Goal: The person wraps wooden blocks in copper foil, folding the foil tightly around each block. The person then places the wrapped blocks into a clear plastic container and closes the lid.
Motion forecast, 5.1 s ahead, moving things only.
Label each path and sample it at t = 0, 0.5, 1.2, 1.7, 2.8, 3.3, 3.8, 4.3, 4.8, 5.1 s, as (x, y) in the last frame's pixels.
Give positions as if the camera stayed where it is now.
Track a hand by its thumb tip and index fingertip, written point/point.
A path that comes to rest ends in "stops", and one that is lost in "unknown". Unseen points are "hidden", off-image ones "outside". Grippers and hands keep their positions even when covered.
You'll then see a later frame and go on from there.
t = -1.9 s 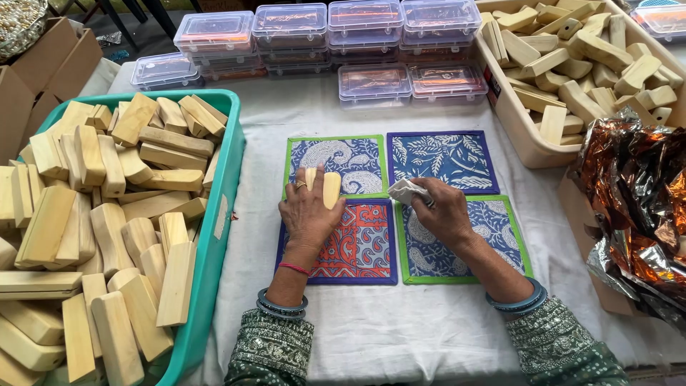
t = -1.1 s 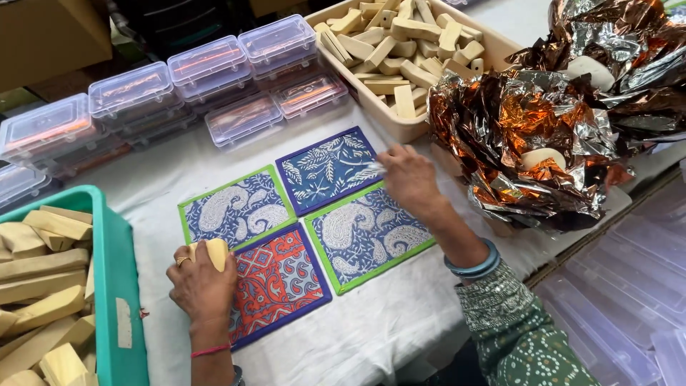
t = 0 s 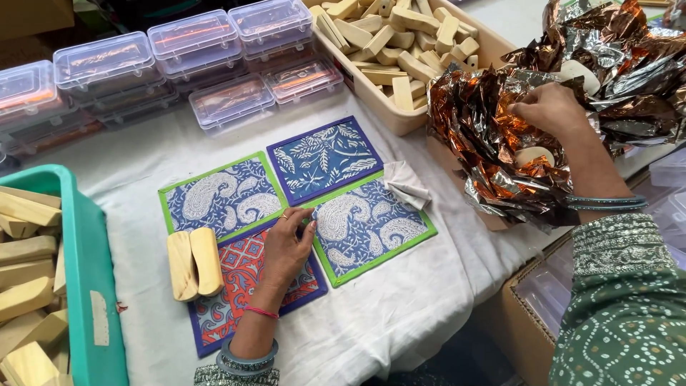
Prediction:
copper and silver foil sheet: (506, 116) (509, 115) (513, 111) (522, 115) (413, 101) (316, 201) (308, 216) (309, 216) (309, 227) (320, 222)
left hand: (315, 224)/(313, 210) (315, 227)/(313, 213) (315, 228)/(314, 213) (315, 228)/(314, 214) (304, 215)/(305, 208) (282, 213)/(276, 196) (277, 219)/(251, 191) (294, 224)/(280, 225) (278, 249)/(262, 244) (311, 239)/(277, 213)
right hand: (508, 112)/(521, 110) (517, 97)/(523, 100) (520, 100)/(525, 99) (533, 128)/(540, 126) (414, 136)/(420, 117) (328, 266)/(314, 259) (312, 213)/(305, 174) (318, 201)/(312, 168) (327, 184)/(326, 178) (331, 177)/(331, 177)

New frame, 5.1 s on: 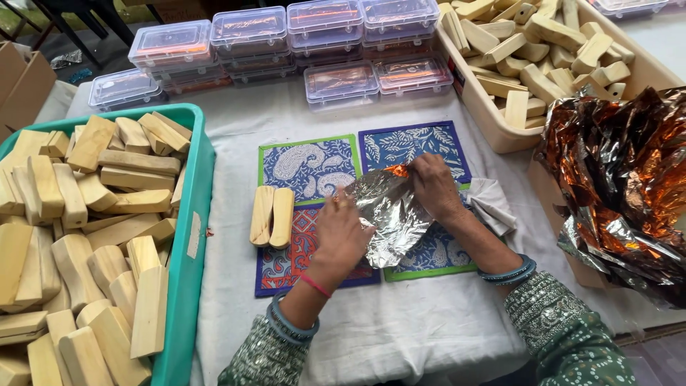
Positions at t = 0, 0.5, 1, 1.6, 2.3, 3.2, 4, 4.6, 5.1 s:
pale wooden block: (282, 218) (282, 218) (282, 218) (282, 218) (282, 218) (335, 172) (391, 175) (401, 175) (401, 175)
copper and silver foil sheet: (390, 212) (397, 202) (394, 217) (398, 218) (393, 211) (406, 214) (396, 216) (399, 212) (403, 210)
left hand: (378, 225)/(353, 192) (375, 235)/(333, 199) (367, 237)/(346, 248) (384, 201)/(381, 169) (405, 218)/(377, 181) (406, 223)/(377, 183) (404, 220)/(376, 182) (398, 217)/(375, 187) (390, 174)/(380, 141)
right hand: (412, 172)/(412, 173) (365, 218)/(378, 217) (365, 193)/(368, 164) (377, 180)/(374, 155) (386, 175)/(383, 162) (342, 189)/(348, 174) (386, 186)/(397, 169) (423, 169)/(431, 153) (425, 161)/(428, 157)

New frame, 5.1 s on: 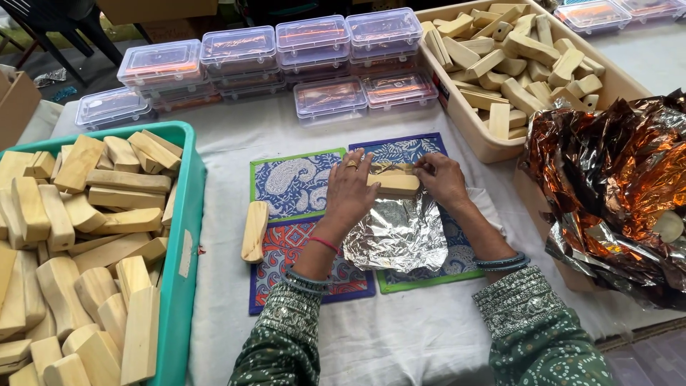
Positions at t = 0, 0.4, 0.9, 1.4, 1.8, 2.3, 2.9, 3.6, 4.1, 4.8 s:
left hand: (380, 185)/(370, 153) (385, 188)/(383, 148) (384, 193)/(387, 176) (376, 194)/(373, 184) (379, 199)/(380, 177) (378, 196)/(382, 190) (381, 206)/(376, 207) (367, 208)/(355, 194) (358, 196)/(352, 190) (383, 201)/(377, 179)
right hand: (414, 171)/(417, 168) (415, 173)/(415, 169) (427, 176)/(425, 178) (403, 183)/(403, 177) (400, 186)/(400, 178) (401, 186)/(401, 177) (402, 199)/(398, 181) stops

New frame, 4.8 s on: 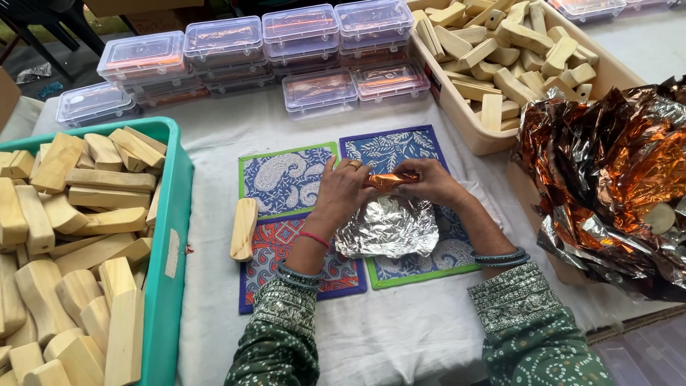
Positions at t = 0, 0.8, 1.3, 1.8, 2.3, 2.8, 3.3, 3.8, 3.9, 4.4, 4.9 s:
left hand: (374, 194)/(368, 172) (369, 196)/(364, 177) (364, 197)/(361, 179) (352, 198)/(343, 176) (377, 214)/(371, 196) (366, 211)/(363, 201) (334, 196)/(329, 199) (334, 201)/(328, 202) (333, 193)/(327, 196) (366, 201)/(361, 178) (375, 227)/(375, 194)

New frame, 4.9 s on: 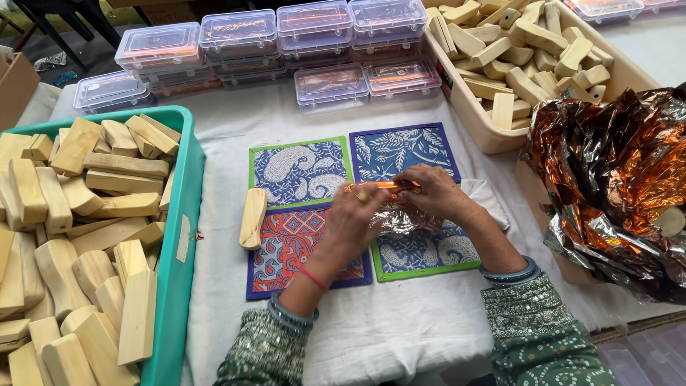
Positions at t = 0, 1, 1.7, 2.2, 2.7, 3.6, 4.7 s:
copper and silver foil sheet: (397, 205) (383, 205) (381, 200) (379, 198) (383, 201) (397, 198) (385, 200)
left hand: (383, 223)/(385, 191) (402, 264)/(396, 224) (398, 262)/(394, 232) (369, 214)/(369, 201) (350, 196)/(341, 206) (374, 205)/(374, 192) (386, 236)/(373, 220)
right hand: (399, 195)/(397, 180) (401, 211)/(396, 195) (403, 202)/(385, 171) (377, 204)/(374, 173) (376, 206)/(373, 175) (412, 187)/(402, 167) (398, 201)/(387, 183)

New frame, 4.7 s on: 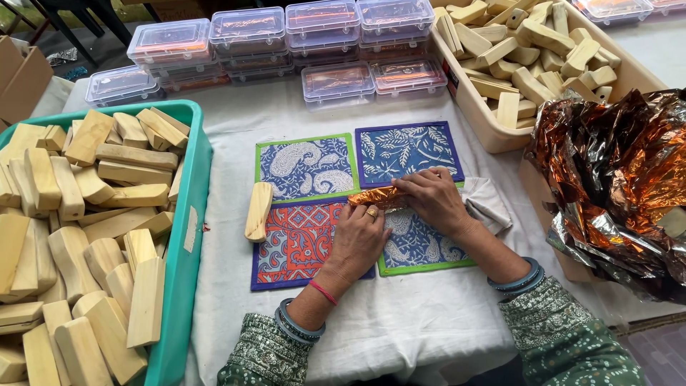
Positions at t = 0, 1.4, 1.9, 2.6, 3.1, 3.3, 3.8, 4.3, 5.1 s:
pale wooden block with dark grain: (258, 211) (258, 211) (258, 211) (250, 199) (245, 191) (228, 183) (257, 182) (375, 196) (392, 196)
copper and silver foil sheet: (390, 197) (396, 201) (397, 201) (388, 204) (333, 223) (297, 251) (288, 242) (285, 246) (285, 246)
left hand: (391, 233)/(379, 217) (389, 222)/(380, 179) (378, 216)/(365, 182) (292, 195)/(273, 171) (252, 205)/(225, 185) (244, 195)/(210, 175) (267, 198)/(240, 169) (367, 210)/(371, 187) (381, 210)/(387, 183)
right hand: (403, 199)/(393, 180) (421, 215)/(412, 188) (418, 218)/(411, 189) (417, 214)/(413, 192) (366, 232)/(358, 212) (330, 254)/(321, 236) (308, 252)/(299, 231) (384, 267)/(377, 251) outside

